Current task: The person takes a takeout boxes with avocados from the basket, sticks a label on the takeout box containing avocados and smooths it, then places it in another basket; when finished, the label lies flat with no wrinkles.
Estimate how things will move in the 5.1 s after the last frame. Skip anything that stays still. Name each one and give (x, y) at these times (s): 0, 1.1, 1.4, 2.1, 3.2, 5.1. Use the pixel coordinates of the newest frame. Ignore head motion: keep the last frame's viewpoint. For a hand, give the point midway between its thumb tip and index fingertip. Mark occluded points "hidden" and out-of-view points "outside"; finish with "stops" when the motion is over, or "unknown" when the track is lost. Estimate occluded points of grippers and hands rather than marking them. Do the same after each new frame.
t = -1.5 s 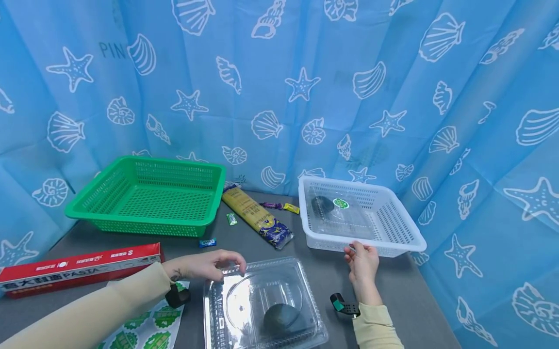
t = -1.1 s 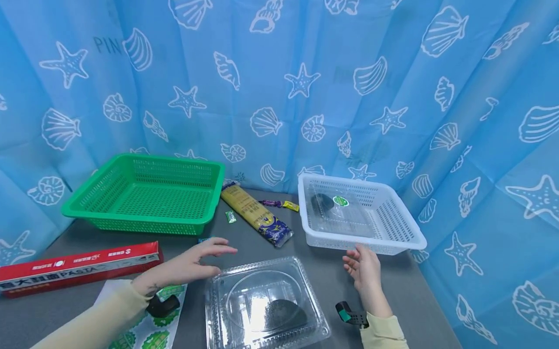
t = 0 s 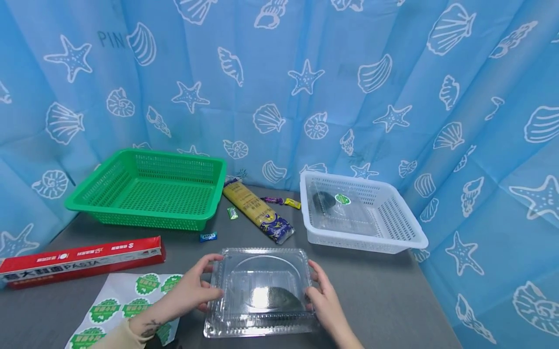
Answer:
clear takeout box with avocado: (261, 292) (255, 263) stops
sheet of green labels: (122, 308) (122, 308) (122, 308) (142, 315) (217, 243) (137, 309)
round green label: (148, 283) (148, 283) (148, 283) (147, 293) (224, 225) (272, 249)
left hand: (229, 273) (187, 259) (138, 288) (124, 291) (205, 242) (105, 271)
right hand: (314, 274) (326, 261) (335, 269) (334, 270) (257, 253) (287, 254)

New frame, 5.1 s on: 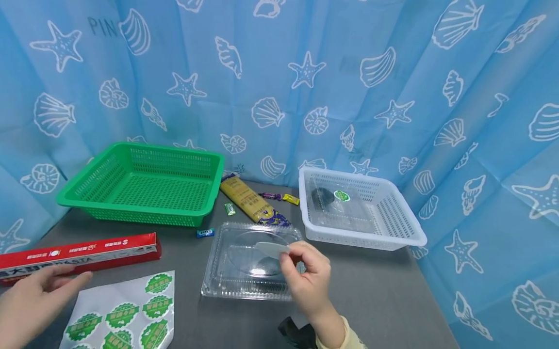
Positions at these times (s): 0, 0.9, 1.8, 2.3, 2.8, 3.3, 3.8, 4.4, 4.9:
round green label: (272, 250) (256, 234) (258, 242) (259, 248) stops
left hand: (98, 270) (255, 222) (259, 237) (264, 243) (264, 259) (247, 267) (211, 251) (229, 258) (226, 241)
right hand: (287, 254) (278, 221) (273, 244) (273, 250) (267, 255) (285, 260) (316, 250) (304, 251) (297, 273)

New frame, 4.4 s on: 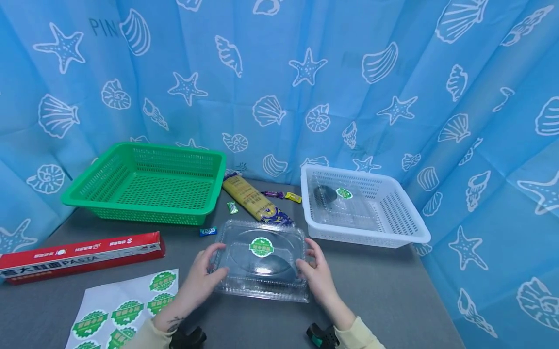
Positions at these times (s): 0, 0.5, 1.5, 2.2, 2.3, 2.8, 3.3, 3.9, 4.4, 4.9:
clear takeout box with avocado: (260, 261) (257, 263) (253, 265) (253, 267) (253, 268) (256, 271) (262, 267) (288, 235) (345, 199) (392, 194)
round green label: (261, 247) (257, 246) (256, 247) (257, 248) (257, 249) (258, 252) (262, 246) (292, 213) (349, 184) (399, 178)
left hand: (232, 256) (229, 239) (188, 207) stops
right hand: (306, 249) (300, 271) (310, 251) (290, 257) (289, 259) (292, 259) (299, 254) (329, 229) (384, 200) (432, 195)

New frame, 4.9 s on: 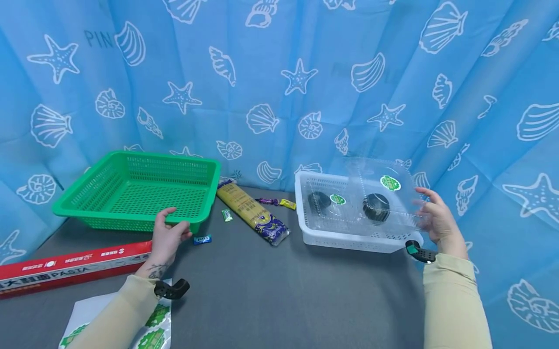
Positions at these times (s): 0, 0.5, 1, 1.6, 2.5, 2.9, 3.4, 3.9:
clear takeout box with avocado: (383, 198) (399, 203) (396, 205) (391, 208) (388, 208) (387, 211) (380, 210) (380, 210)
round green label: (390, 182) (405, 188) (401, 192) (393, 196) (392, 195) (390, 200) (393, 196) hidden
right hand: (422, 198) (438, 202) (434, 204) (422, 203) (415, 203) (411, 206) (432, 191) unknown

